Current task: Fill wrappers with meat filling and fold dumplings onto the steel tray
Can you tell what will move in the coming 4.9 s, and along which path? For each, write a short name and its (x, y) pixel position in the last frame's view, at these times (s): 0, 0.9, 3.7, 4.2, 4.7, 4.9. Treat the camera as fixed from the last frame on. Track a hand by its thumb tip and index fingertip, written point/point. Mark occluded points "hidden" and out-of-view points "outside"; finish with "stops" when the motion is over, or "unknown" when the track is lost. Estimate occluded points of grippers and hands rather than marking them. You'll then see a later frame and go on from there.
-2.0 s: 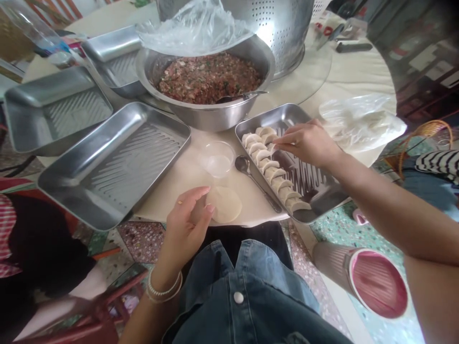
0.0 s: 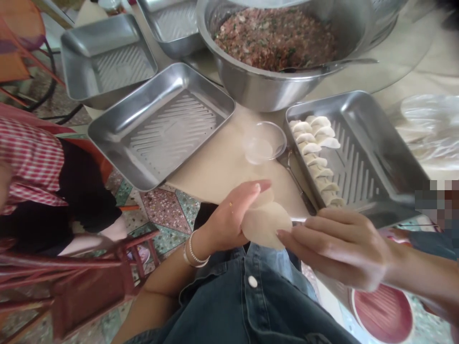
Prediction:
long metal serving spoon: (330, 65) (332, 52) (362, 178) (348, 117) (335, 62) (335, 62)
round dumpling wrapper: (267, 225) (220, 180) (251, 175) (253, 178) (223, 183) (225, 185)
left hand: (269, 228)/(262, 186) (200, 164)/(225, 159) (224, 155)/(265, 144) (226, 161)/(262, 152) (200, 167)/(231, 159) (201, 170)/(230, 161)
right hand: (288, 234)/(291, 238) (331, 65)/(322, 61) (399, 183)/(412, 177) unknown

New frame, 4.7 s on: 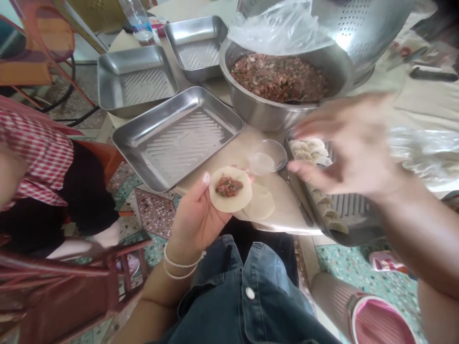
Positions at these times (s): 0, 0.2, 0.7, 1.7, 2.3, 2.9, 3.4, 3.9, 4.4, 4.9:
round dumpling wrapper: (230, 189) (232, 192) (246, 187) (253, 198) (237, 195) (253, 196) (258, 204) (272, 214) (278, 217) (281, 214)
left hand: (212, 174)/(240, 168) (212, 177)/(238, 170) (225, 172)/(253, 161) (233, 180)/(262, 172) (214, 178)/(245, 171) (229, 175)/(269, 174) (232, 179)/(273, 178) (248, 184)/(290, 189) (265, 198)/(297, 190) (262, 193)/(291, 180)

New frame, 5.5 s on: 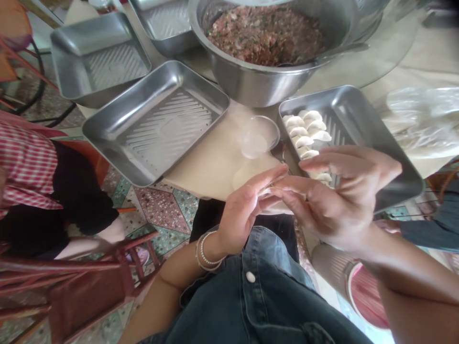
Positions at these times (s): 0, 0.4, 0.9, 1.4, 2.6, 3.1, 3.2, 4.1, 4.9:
round dumpling wrapper: (273, 194) (268, 186) (263, 186) (268, 199) (257, 192) (255, 193) (251, 187) (261, 191) (272, 203)
left hand: (246, 185)/(279, 170) (247, 184)/(254, 152) (285, 221)/(259, 157) (285, 218)/(288, 168) (251, 190)/(262, 185) (254, 182)/(271, 172) (243, 176)/(264, 172) (247, 192)/(254, 164) (263, 177)/(298, 184)
right hand: (282, 190)/(283, 184) (279, 189)/(277, 187) (263, 192)/(260, 187) (272, 190)/(267, 185) (247, 280)/(269, 163) (241, 253)/(254, 172) (240, 254)/(270, 167) (265, 193)/(267, 185) (264, 217)/(282, 190)

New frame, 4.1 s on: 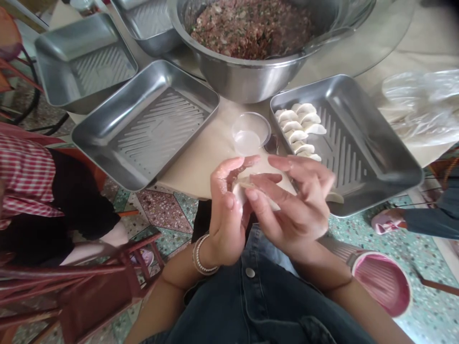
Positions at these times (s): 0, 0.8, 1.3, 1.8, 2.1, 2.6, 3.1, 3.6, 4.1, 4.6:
round dumpling wrapper: (248, 191) (261, 202) (269, 207) (304, 152) (315, 135) (315, 135) (318, 136) stops
round dumpling wrapper: hidden hidden hidden (247, 183) (247, 183) (247, 183) (247, 183) (247, 183) (245, 183) (248, 199)
left hand: (233, 194)/(241, 164) (251, 176)/(287, 182) (256, 172)/(305, 189) (224, 170)/(238, 156) (228, 171)/(235, 160) (224, 174)/(230, 163) (241, 178)/(241, 165) (236, 179)/(239, 176) (246, 205)/(252, 200) (228, 184)/(262, 182)
right hand: (254, 193)/(255, 185) (256, 217)/(269, 190) (272, 213)/(257, 206) unknown

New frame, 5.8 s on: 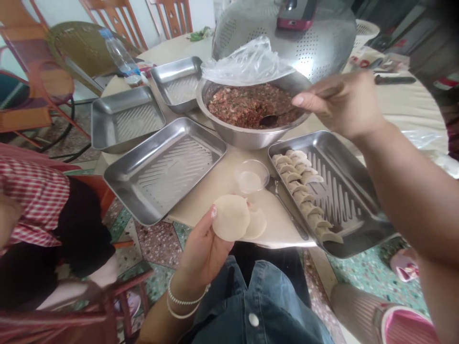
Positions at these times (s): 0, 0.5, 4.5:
long metal serving spoon: (301, 105) (286, 105) (294, 129)
right hand: (294, 98)/(305, 111) (287, 76)/(284, 106) (298, 166)/(280, 148)

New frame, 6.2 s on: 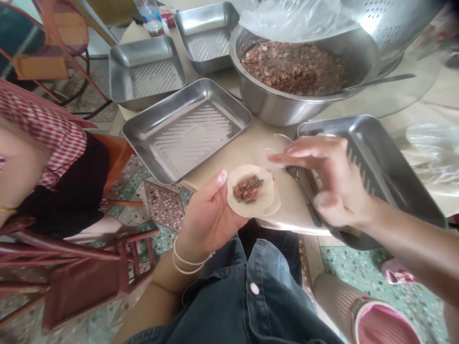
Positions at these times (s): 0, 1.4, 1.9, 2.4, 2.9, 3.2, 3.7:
round dumpling wrapper: (250, 191) (256, 197) (268, 199) (270, 205) (272, 212) stops
left hand: (227, 170)/(264, 167) (222, 168)/(276, 171) (232, 168)/(283, 177) (240, 173)/(292, 186) (239, 167)/(297, 180) (243, 171)/(291, 184) (248, 179)/(291, 184)
right hand: (316, 206)/(285, 156) (287, 302)/(268, 243) (303, 287)/(287, 251) (313, 245)/(305, 225) (293, 232)/(285, 241) (300, 235)/(290, 240) (290, 231)/(282, 237)

